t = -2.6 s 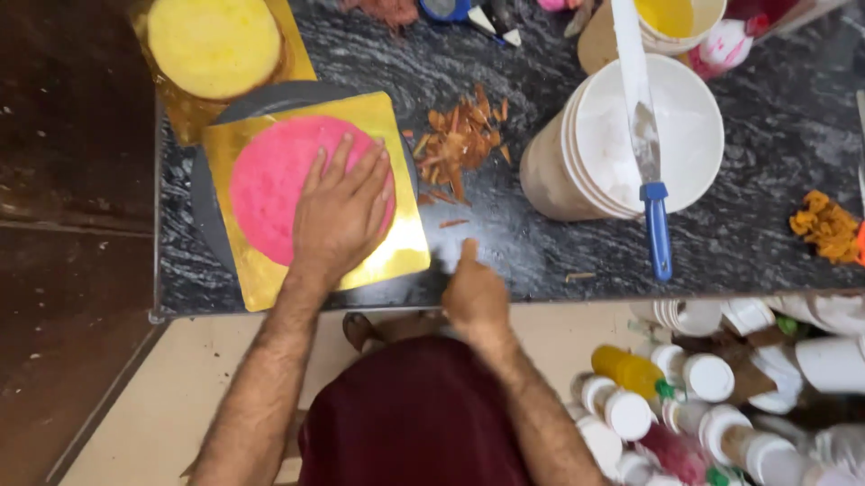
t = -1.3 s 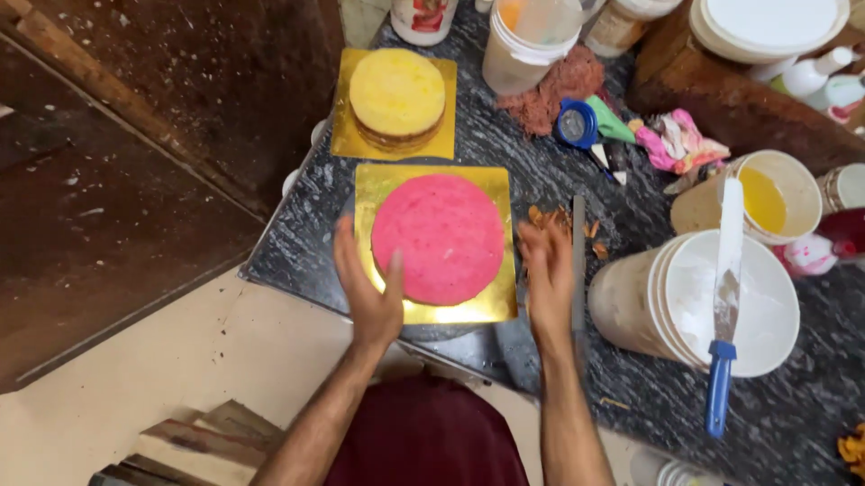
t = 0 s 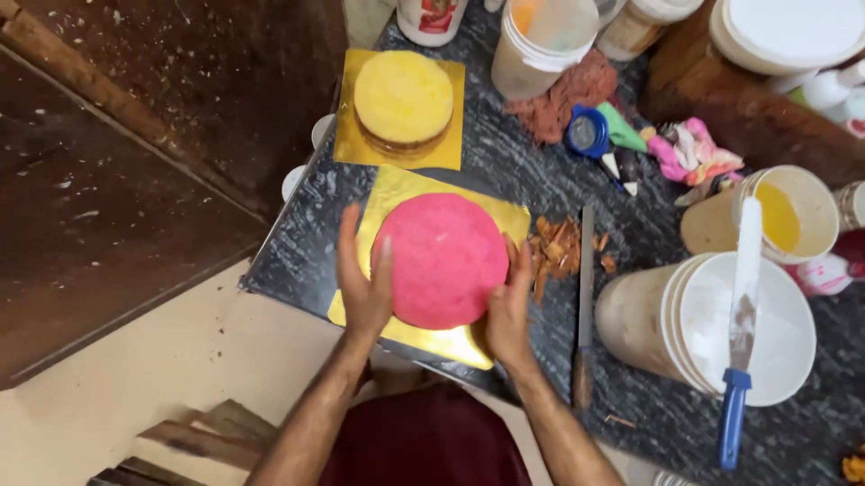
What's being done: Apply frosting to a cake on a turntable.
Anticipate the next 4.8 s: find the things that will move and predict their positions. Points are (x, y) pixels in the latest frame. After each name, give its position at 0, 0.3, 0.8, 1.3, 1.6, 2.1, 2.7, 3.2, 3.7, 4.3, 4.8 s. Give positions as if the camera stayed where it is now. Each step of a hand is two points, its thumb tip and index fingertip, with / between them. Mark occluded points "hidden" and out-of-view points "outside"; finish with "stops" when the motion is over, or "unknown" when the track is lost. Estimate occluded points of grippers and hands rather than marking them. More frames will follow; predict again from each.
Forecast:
pink cake on gold board: (438, 261) (448, 269) (444, 259) (421, 255) (400, 265) stops
dark round turntable: (432, 270) (441, 278) (439, 272) (426, 266) (399, 269) stops
long wooden-handled knife: (585, 308) (585, 308) (585, 308) (585, 308) (585, 308) (585, 308) (585, 308) (585, 308) (585, 308) (585, 308) (568, 330)
stack of white buckets: (710, 324) (710, 324) (710, 324) (710, 324) (710, 324) (710, 324) (706, 360) outside outside stops
blue-handled icing spatula: (741, 331) (741, 331) (741, 331) (741, 331) (741, 331) (741, 331) (753, 381) outside outside stops
orange cloth: (854, 466) (854, 466) (854, 466) (854, 466) (854, 466) (854, 466) outside outside outside outside outside
left hand: (394, 245)/(358, 212) (410, 259)/(375, 225) (434, 256)/(387, 224) (501, 271)/(477, 212) (485, 361)/(471, 294) (439, 455)/(463, 408) (708, 394)/(696, 350) outside/(778, 458) outside outside/(740, 473) (556, 448)/(554, 408)
right hand: (503, 266)/(534, 232) (516, 257)/(544, 218) (509, 273)/(534, 220) (618, 316)/(596, 269) (573, 360)/(580, 328) outside/(609, 476) outside outside outside outside (715, 480)/(744, 480)

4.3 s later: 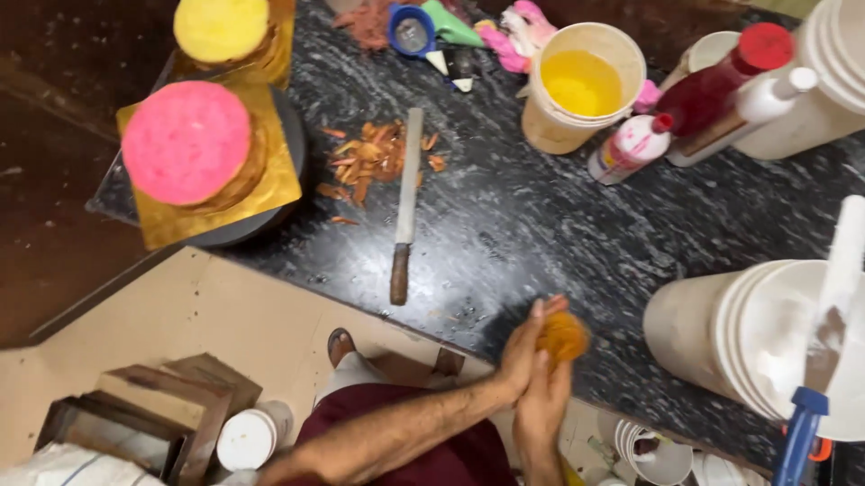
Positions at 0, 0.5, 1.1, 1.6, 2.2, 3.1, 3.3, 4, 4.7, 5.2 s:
pink cake on gold board: (193, 149) (193, 149) (193, 149) (193, 149) (193, 149) (193, 149) (193, 149) (181, 153) (153, 143) (153, 143)
dark round turntable: (230, 169) (230, 169) (230, 169) (230, 169) (230, 169) (230, 169) (230, 169) (212, 173) (185, 161) (185, 161)
long wooden-handled knife: (407, 207) (385, 190) (468, 227) (514, 344) (513, 319) (568, 283) (519, 278) (496, 182) (467, 123) (396, 177)
orange cloth: (561, 336) (572, 352) (588, 352) (588, 352) (646, 384) (651, 405) stops
pile of cake trimmings: (374, 157) (374, 157) (374, 157) (374, 157) (374, 157) (374, 157) (374, 157) (374, 157) (374, 157) (383, 190)
left hand: (552, 324)/(567, 315) (323, 288)/(345, 261) (171, 228)/(169, 197) unknown
right hand: (558, 356)/(557, 344) (524, 318)/(553, 314) (417, 264)/(438, 264) (487, 379)/(497, 381) (494, 380)/(516, 376) (560, 298)/(564, 280) (530, 297)/(530, 276) (496, 199)/(488, 184) (476, 147)/(467, 134) (435, 161)/(410, 158)

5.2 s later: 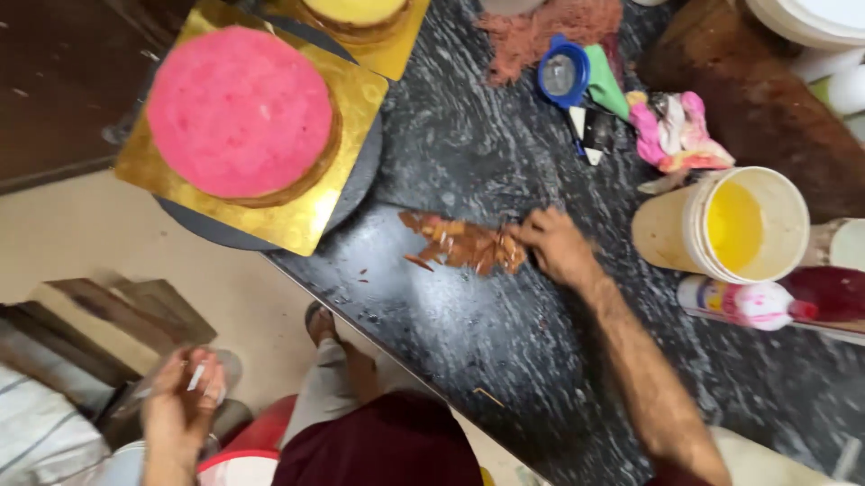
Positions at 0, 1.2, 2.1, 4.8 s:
long wooden-handled knife: (480, 227) (471, 315) (491, 313) (491, 313)
pile of cake trimmings: (466, 243) (459, 283) (444, 297) (444, 297)
left hand: (181, 358)/(192, 351) (293, 247)/(304, 243) (282, 414)/(283, 393) unknown
right hand: (536, 235)/(511, 222) (458, 372)/(474, 356) (430, 365)/(426, 351) unknown

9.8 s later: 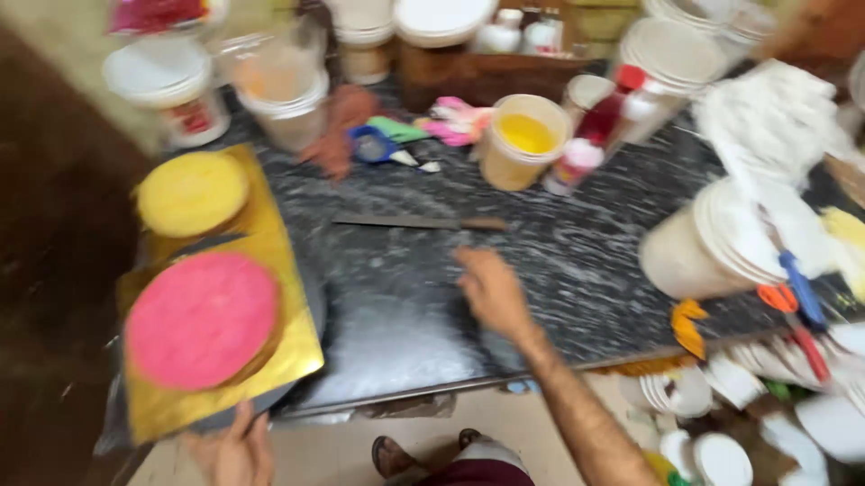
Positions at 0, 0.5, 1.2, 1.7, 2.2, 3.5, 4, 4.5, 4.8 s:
pink cake on gold board: (205, 324) (320, 296) (440, 266) stops
dark round turntable: (232, 337) (320, 314) (439, 281) stops
orange cloth: (688, 325) (743, 298) outside (815, 422) (798, 451) outside (809, 483) (717, 419) (723, 423)
right hand: (464, 287)/(458, 262) (703, 319)/(724, 306) outside (791, 421)/(815, 372) (757, 470)/(738, 452) (799, 475)/(773, 426) (726, 453)/(671, 430) (687, 417)/(686, 417) (683, 373)/(699, 386)

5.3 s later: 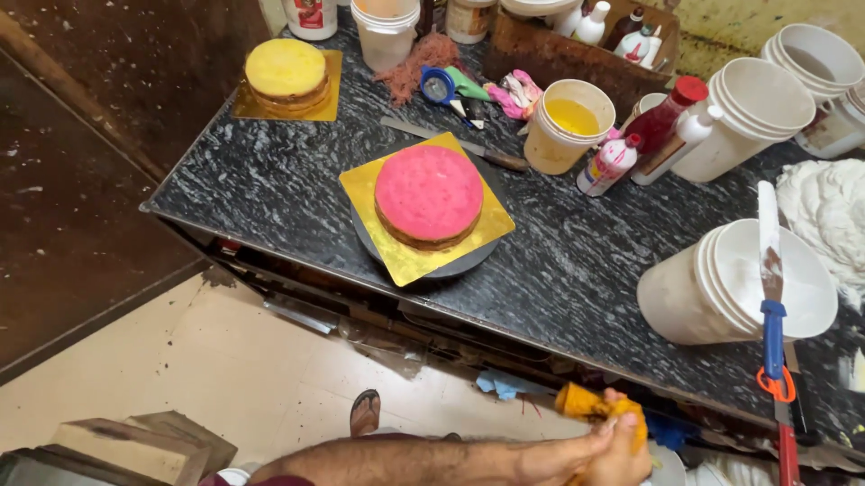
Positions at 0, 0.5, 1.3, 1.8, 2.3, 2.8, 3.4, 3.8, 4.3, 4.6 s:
pink cake on gold board: (428, 197) (428, 197) (428, 197) (428, 197) (428, 197) (428, 197) (428, 197) (421, 207) (527, 221) (516, 226)
dark round turntable: (427, 217) (427, 217) (427, 217) (427, 217) (427, 217) (427, 217) (427, 217) (419, 229) (516, 236) (507, 242)
orange cloth: (604, 412) (563, 430) (549, 416) (576, 440) (556, 382) (600, 380) (420, 311) (363, 285) (450, 275) (437, 286)
left hand: (594, 407)/(637, 438) outside (588, 448)/(597, 429) (571, 394)/(585, 396) (556, 358)/(558, 346) (596, 404)/(609, 390) (427, 286)/(394, 276) (385, 272)/(348, 241) (475, 275)/(459, 234) (452, 279)/(432, 261)
right hand: (634, 418)/(619, 400) (608, 424)/(603, 423) (529, 439)/(535, 411) (571, 427)/(580, 403) unknown

